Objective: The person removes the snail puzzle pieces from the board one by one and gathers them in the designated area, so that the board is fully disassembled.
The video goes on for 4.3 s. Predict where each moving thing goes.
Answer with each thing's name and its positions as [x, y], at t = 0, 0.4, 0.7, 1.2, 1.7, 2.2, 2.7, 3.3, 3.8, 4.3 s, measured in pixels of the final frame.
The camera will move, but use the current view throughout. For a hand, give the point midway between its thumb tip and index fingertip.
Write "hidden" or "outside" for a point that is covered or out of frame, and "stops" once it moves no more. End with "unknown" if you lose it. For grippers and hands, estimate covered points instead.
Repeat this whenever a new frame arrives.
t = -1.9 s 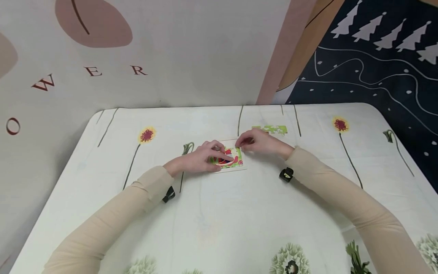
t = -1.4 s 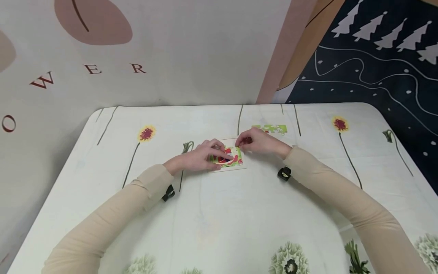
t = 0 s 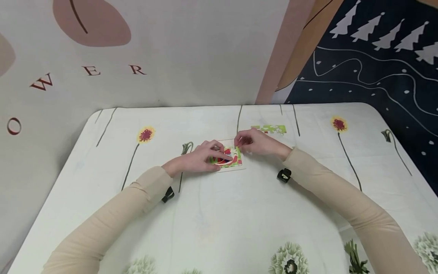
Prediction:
green and white puzzle piece with red tab: [235, 151] [236, 152] [238, 151] [245, 150] [255, 148] [263, 147] [274, 145] [283, 141] stops
right hand: [232, 148] [232, 147] [235, 146] [243, 144] [253, 143] [262, 141] [272, 140] [280, 136] stops

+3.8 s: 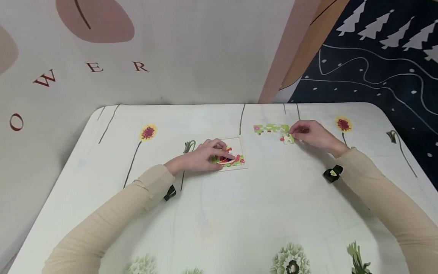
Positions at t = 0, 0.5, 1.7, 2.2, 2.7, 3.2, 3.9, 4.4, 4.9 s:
left hand: [222, 164] [222, 164] [222, 164] [221, 165] [213, 164] stops
right hand: [286, 134] [284, 134] [293, 128] [281, 131] [266, 134] [253, 139] [235, 145] [228, 149] [226, 149]

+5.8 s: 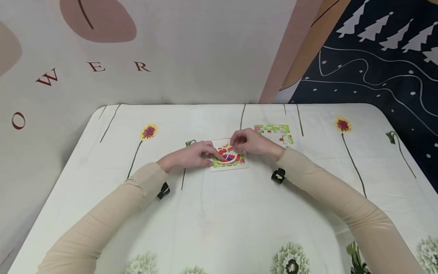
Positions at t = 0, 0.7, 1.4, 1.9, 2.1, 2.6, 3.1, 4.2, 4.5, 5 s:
red and yellow snail shell puzzle piece: [228, 151] [230, 150] [239, 147] [251, 145] [258, 143] [266, 140] [271, 139] stops
right hand: [227, 148] [227, 146] [238, 143] [250, 141] [256, 138] [264, 135] [270, 133] stops

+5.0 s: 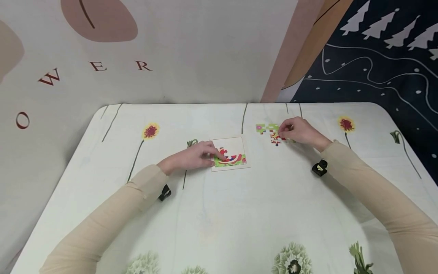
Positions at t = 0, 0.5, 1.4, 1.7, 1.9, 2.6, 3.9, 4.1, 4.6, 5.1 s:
green-edged puzzle piece with red patch: [221, 151] [221, 151] [221, 151] [221, 151] [221, 151] [221, 151] [219, 152] [220, 151] [225, 148] [235, 143]
right hand: [275, 134] [269, 133] [243, 140] [235, 143] [231, 145] [221, 149] [218, 148] [218, 148] [224, 144] [233, 139]

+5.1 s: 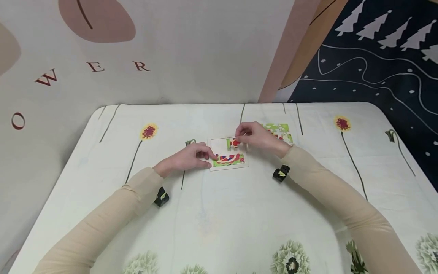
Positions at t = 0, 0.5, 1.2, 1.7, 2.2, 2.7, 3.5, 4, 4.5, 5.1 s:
green-edged puzzle piece with red patch: [233, 143] [241, 141] [254, 139] [260, 138] stops
left hand: [208, 164] [208, 164] [208, 164] [208, 164] [208, 164] [208, 164] [208, 164] [213, 159] [218, 158] [219, 160]
right hand: [231, 138] [239, 135] [251, 133] [258, 134] [258, 133] [258, 134] [259, 131] [256, 135] [248, 143] [236, 152]

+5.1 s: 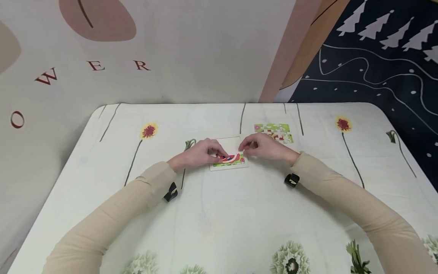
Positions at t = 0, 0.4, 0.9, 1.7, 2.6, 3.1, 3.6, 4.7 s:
green and pink corner puzzle piece: [240, 158] [240, 158] [239, 157] [240, 158] [252, 156] [259, 155] [272, 153] [291, 149]
right hand: [236, 152] [235, 154] [234, 154] [235, 153] [249, 149] [256, 148] [269, 146] [287, 143]

